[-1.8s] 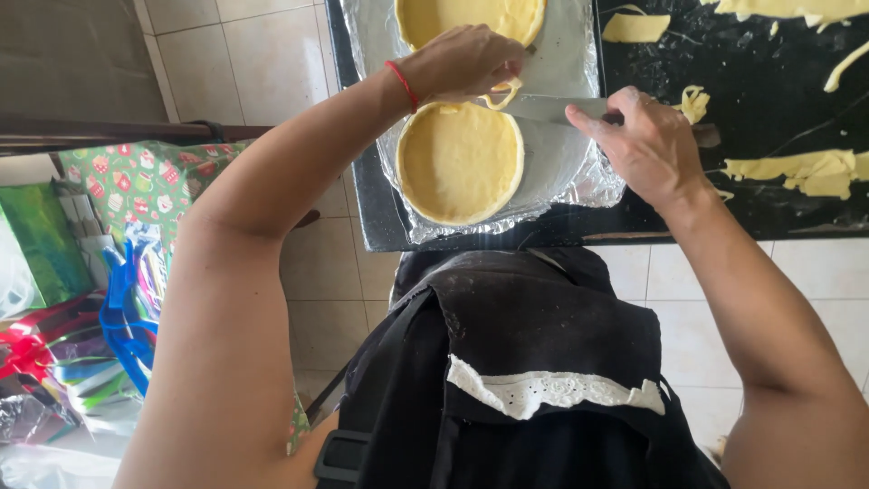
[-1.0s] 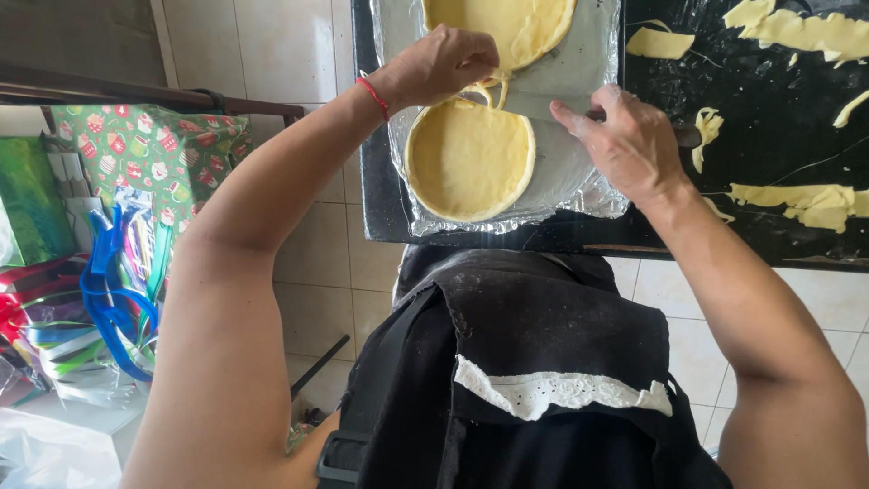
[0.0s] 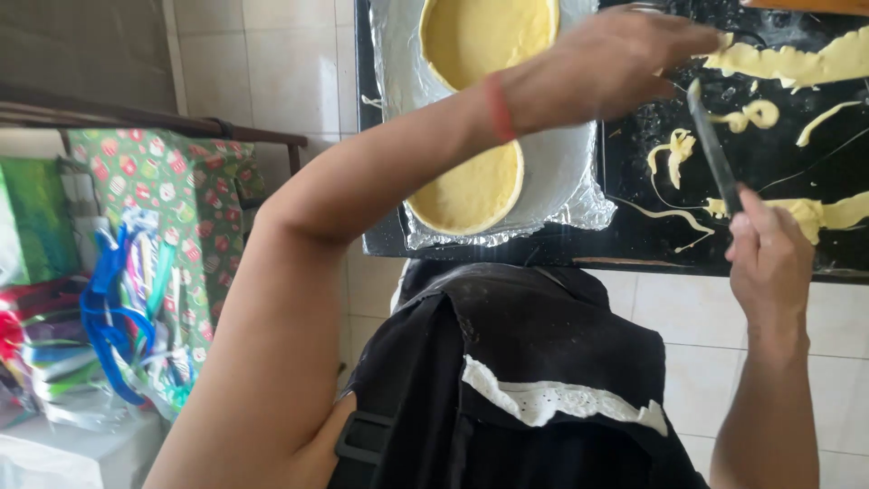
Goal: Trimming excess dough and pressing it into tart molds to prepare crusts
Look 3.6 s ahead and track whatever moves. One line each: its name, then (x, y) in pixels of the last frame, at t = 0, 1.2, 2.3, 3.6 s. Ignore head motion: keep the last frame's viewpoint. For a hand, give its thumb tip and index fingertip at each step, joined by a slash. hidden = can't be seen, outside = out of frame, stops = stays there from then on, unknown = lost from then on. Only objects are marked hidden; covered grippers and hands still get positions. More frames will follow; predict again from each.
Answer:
kitchen knife with dark wooden handle: (724, 177) (685, 252) (717, 233) (532, 40)
left hand: (673, 84)/(720, 39) (457, 126)/(437, 130) (488, 185)/(480, 141) (427, 3)/(426, 21)
right hand: (747, 216)/(740, 192) (699, 293)/(698, 268) (735, 273)/(729, 246) (566, 68)/(549, 33)

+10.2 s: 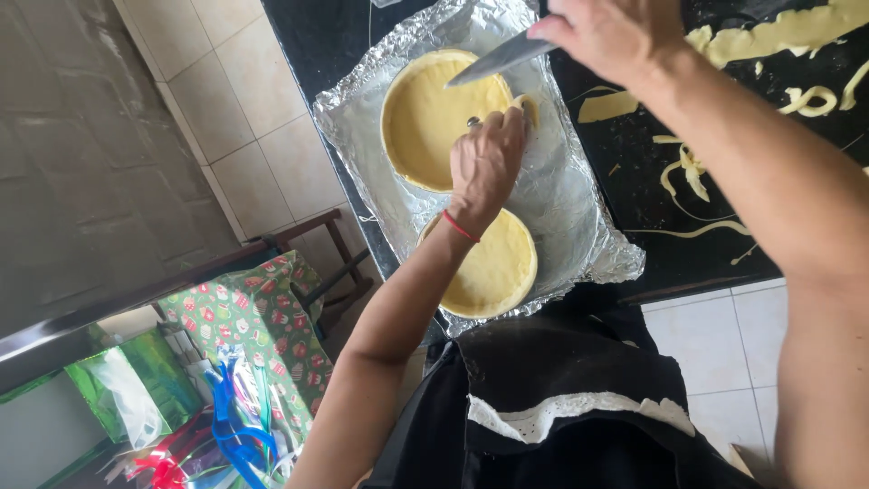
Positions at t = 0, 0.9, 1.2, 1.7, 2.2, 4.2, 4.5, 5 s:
kitchen knife with dark wooden handle: (523, 48) (549, 126) (560, 142) (476, 165) (470, 210) hidden hidden hidden
short thick dough trimming: (525, 107) (523, 164) (536, 175) (452, 263) (473, 210) (759, 126) stops
left hand: (521, 118)/(510, 133) (514, 154)/(511, 129) (517, 171)/(539, 164) (484, 271)/(472, 257) (472, 198)/(488, 184) (413, 182)/(430, 165) (428, 183)/(436, 178) (433, 188)/(425, 188)
right hand: (530, 24)/(555, 24) (549, 95)/(599, 77) (576, 107)/(620, 98) (534, 121)/(562, 130) (537, 174)/(574, 178) unknown

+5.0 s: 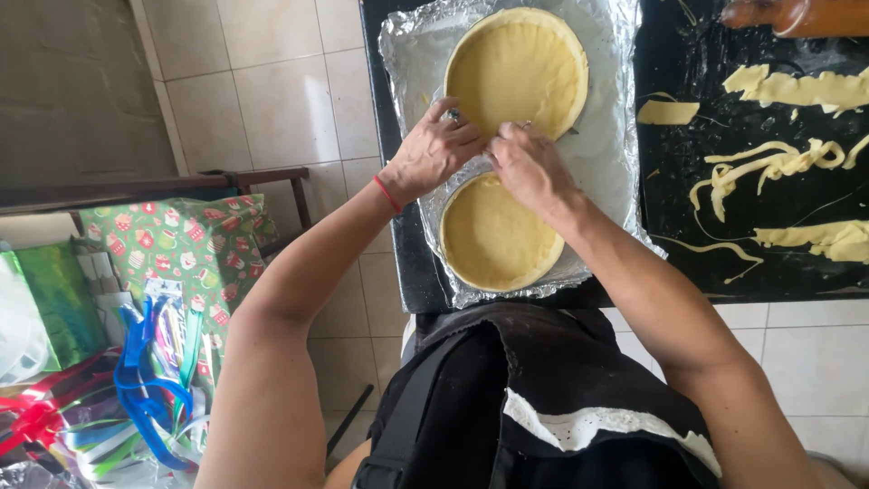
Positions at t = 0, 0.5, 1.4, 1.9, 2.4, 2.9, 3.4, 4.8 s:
left hand: (487, 148)/(477, 145) (449, 105)/(462, 111) (473, 130)/(471, 136) (488, 73)/(465, 36) (517, 28)/(498, 9) (548, 17)/(535, 9) (545, 13)/(534, 5) (486, 27)/(474, 16)
right hand: (492, 164)/(500, 161) (547, 148)/(539, 157) (538, 156)/(542, 157) (571, 63)/(601, 27) (563, 50)/(583, 48) (565, 29)/(573, 25) (574, 15)/(573, 1) (555, 102)/(589, 17)

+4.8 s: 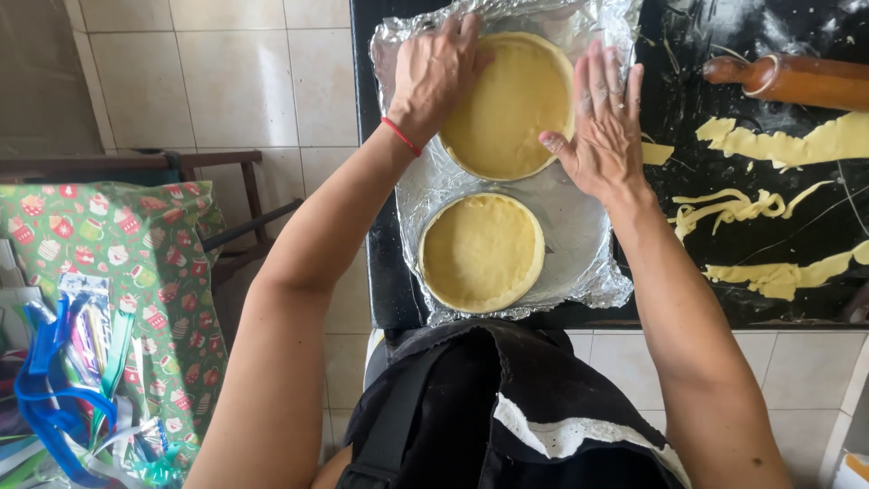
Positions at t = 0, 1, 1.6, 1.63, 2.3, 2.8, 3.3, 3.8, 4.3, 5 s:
left hand: (480, 48)/(468, 34) (466, 162)/(465, 159) (496, 185)/(480, 178) (498, 184)/(482, 179) (438, 112)/(445, 121) (459, 205)/(434, 195) (466, 198)/(453, 195) (465, 199)/(455, 196) (470, 193)/(452, 199) (467, 192)/(457, 194)
right hand: (548, 137)/(585, 55) (549, 163)/(554, 170) (519, 178)/(527, 179) (517, 177)/(524, 179) (446, 166)/(452, 143) (539, 201)/(543, 199) (515, 205)/(524, 197) (497, 180)/(497, 184) (491, 179)/(498, 189) (482, 238)/(488, 232)

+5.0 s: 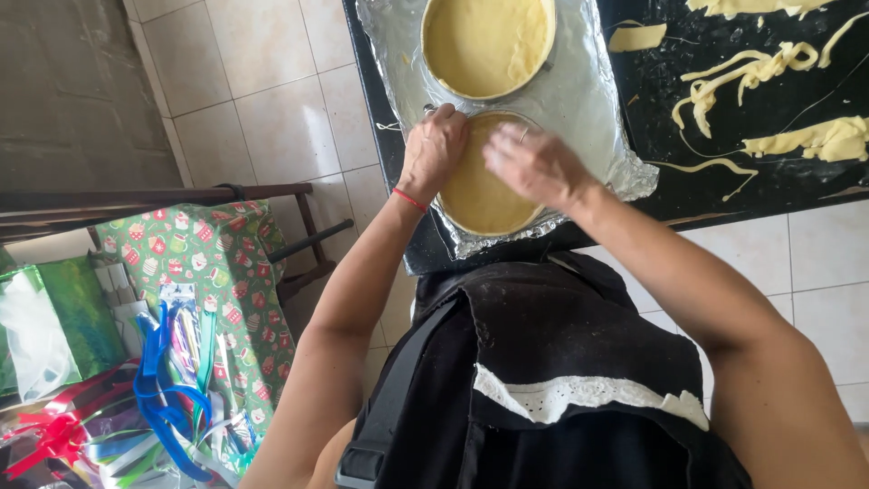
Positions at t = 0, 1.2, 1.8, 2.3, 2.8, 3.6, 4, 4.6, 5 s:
left hand: (467, 127)/(460, 133) (431, 188)/(438, 198) (431, 200)/(442, 209) (435, 207)/(441, 212) (472, 240)/(463, 232) (499, 241)/(489, 239) (520, 202)/(507, 180) (530, 195)/(516, 147) (467, 146)/(456, 150)
right hand: (485, 159)/(489, 153) (448, 228)/(448, 213) (455, 230)/(451, 222) (460, 235)/(458, 226) (498, 241)/(504, 238) (527, 230)/(537, 227) (552, 181)/(553, 175) (553, 179)/(548, 172) (530, 156)/(539, 152)

